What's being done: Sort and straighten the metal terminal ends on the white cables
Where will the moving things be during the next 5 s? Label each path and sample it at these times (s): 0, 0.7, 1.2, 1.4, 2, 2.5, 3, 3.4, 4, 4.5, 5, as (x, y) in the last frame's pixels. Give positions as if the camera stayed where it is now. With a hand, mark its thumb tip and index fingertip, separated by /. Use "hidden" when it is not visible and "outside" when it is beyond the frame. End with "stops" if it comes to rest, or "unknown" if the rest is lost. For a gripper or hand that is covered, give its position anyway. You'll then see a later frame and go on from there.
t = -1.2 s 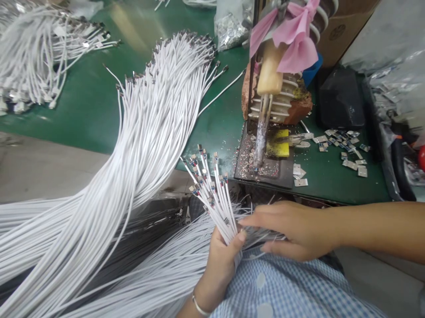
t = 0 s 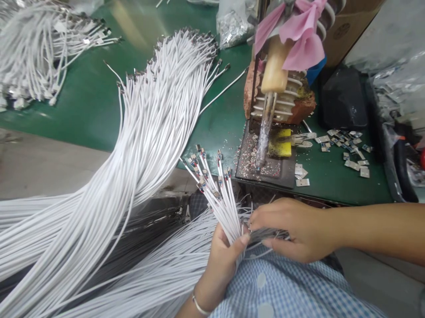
bunch of white cables with metal terminals: (224, 208) (218, 206) (213, 183) (217, 175) (217, 157) (217, 157) (220, 188) (235, 212) (237, 210) (241, 212) (227, 210)
left hand: (245, 234)/(239, 224) (245, 235)/(241, 233) (248, 210)/(241, 207) (251, 200)/(244, 196) (254, 181)/(248, 180) (255, 182)/(246, 180) (250, 213)/(244, 211) (257, 239)/(249, 225) (262, 238)/(252, 220) (265, 247)/(253, 224) (242, 240)/(243, 230)
right hand: (271, 244)/(251, 236) (275, 254)/(255, 237) (277, 221)/(274, 228) (277, 199)/(275, 205) (278, 183)/(279, 192) (275, 184)/(279, 193) (275, 216)/(270, 223) (268, 243)/(244, 225) (265, 245)/(247, 237) (266, 242)/(266, 246) (266, 228)/(263, 232)

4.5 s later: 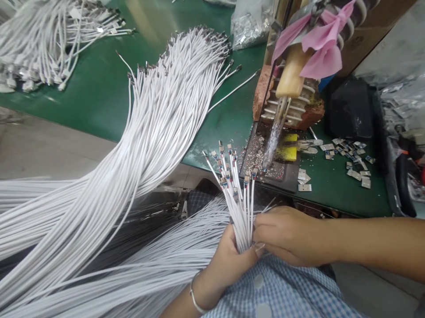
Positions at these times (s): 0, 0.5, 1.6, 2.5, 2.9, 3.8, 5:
bunch of white cables with metal terminals: (240, 212) (227, 209) (232, 219) (233, 222) (234, 220) (225, 221) (231, 217)
left hand: (261, 248)/(251, 224) (241, 239)/(241, 230) (246, 237)/(249, 244) (251, 237)/(250, 235) (248, 237)/(249, 239) (240, 236)/(244, 235) (249, 235)/(248, 236)
right hand: (264, 243)/(263, 247) (265, 229)/(262, 233) (260, 223)/(261, 226) (261, 225)/(262, 228) (261, 230)/(279, 228) (263, 221)/(277, 231) (270, 247)/(272, 244)

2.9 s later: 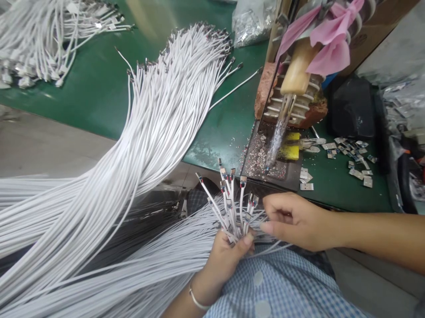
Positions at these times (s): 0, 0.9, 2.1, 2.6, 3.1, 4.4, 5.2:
bunch of white cables with metal terminals: (234, 219) (226, 220) (232, 216) (239, 217) (224, 210) (238, 215) (239, 215)
left hand: (249, 236)/(250, 238) (241, 235)/(245, 234) (250, 234)/(249, 235) (255, 242)/(250, 236) (240, 224)/(239, 227) (256, 235)/(250, 224) (252, 230)/(249, 223)
right hand: (262, 229)/(281, 227) (265, 220)/(279, 230) (271, 246)/(274, 243) (263, 233)/(266, 239) (262, 236)/(285, 241) (263, 229)/(269, 234) (263, 229)/(264, 233)

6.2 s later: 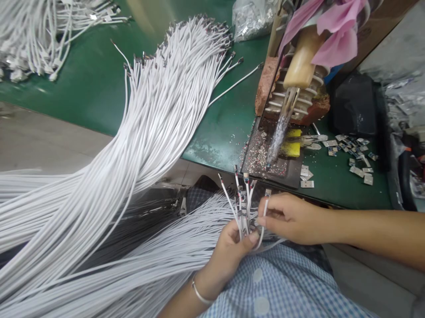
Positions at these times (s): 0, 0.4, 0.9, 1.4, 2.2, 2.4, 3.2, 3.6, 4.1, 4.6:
bunch of white cables with metal terminals: (244, 217) (240, 218) (239, 221) (234, 219) (245, 218) (244, 219) (241, 222) (236, 218) (233, 221) (237, 222)
left hand: (255, 236)/(255, 226) (253, 233)/(251, 232) (256, 238)/(253, 238) (251, 233)/(248, 232) (261, 242)/(257, 232) (257, 238)/(254, 232) (252, 234)/(254, 239) (244, 225)/(247, 220) (244, 226)/(241, 234) (247, 231)/(249, 237)
right hand: (262, 222)/(269, 229) (260, 233)/(258, 227) (262, 223)/(252, 222) (261, 226)/(264, 233) (263, 232)/(261, 234) (261, 227)/(265, 230) (259, 222)/(261, 225) (264, 226)/(279, 232) (259, 227)/(264, 224) (260, 212)/(263, 224)

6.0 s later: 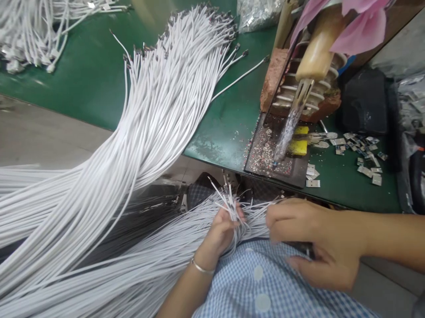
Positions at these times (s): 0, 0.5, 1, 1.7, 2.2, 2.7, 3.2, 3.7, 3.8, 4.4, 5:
bunch of white cables with metal terminals: (231, 208) (254, 218) (247, 216) (238, 218) (239, 223) (244, 225) (240, 225) (242, 224) (242, 224) (249, 229) (255, 237)
left hand: (241, 224)/(239, 206) (262, 240)/(260, 221) (250, 230)/(253, 221) (246, 228)/(245, 235) (248, 231)/(247, 236) (251, 232)/(255, 243) (249, 232)/(249, 237) (247, 228)/(253, 242) (246, 229)/(253, 243) (254, 235)/(260, 249) (261, 244)/(270, 256)
right hand: (294, 257)/(279, 253) (279, 223)/(273, 225) (271, 228)/(273, 235) (265, 223)/(269, 229) (264, 226)/(269, 228) (265, 217)/(277, 226) (266, 215)/(277, 227) (267, 213)/(273, 226) (267, 214)/(270, 225) (265, 214)/(267, 221) (264, 222)/(271, 227)

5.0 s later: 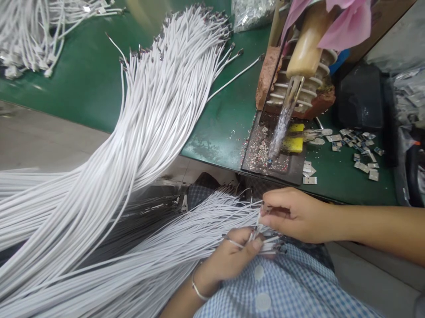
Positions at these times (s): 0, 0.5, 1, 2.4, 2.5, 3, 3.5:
left hand: (260, 242)/(269, 254) (263, 242)/(266, 255) (244, 223)/(258, 229) (259, 230)/(270, 242) (261, 231)/(268, 251) (253, 234)/(265, 234) (264, 236)/(269, 235)
right hand: (262, 219)/(268, 225) (261, 217)/(259, 215) (264, 209)/(270, 223) (260, 219)/(267, 224) (263, 217)/(271, 226) (265, 217)/(266, 228) (266, 243)/(261, 238)

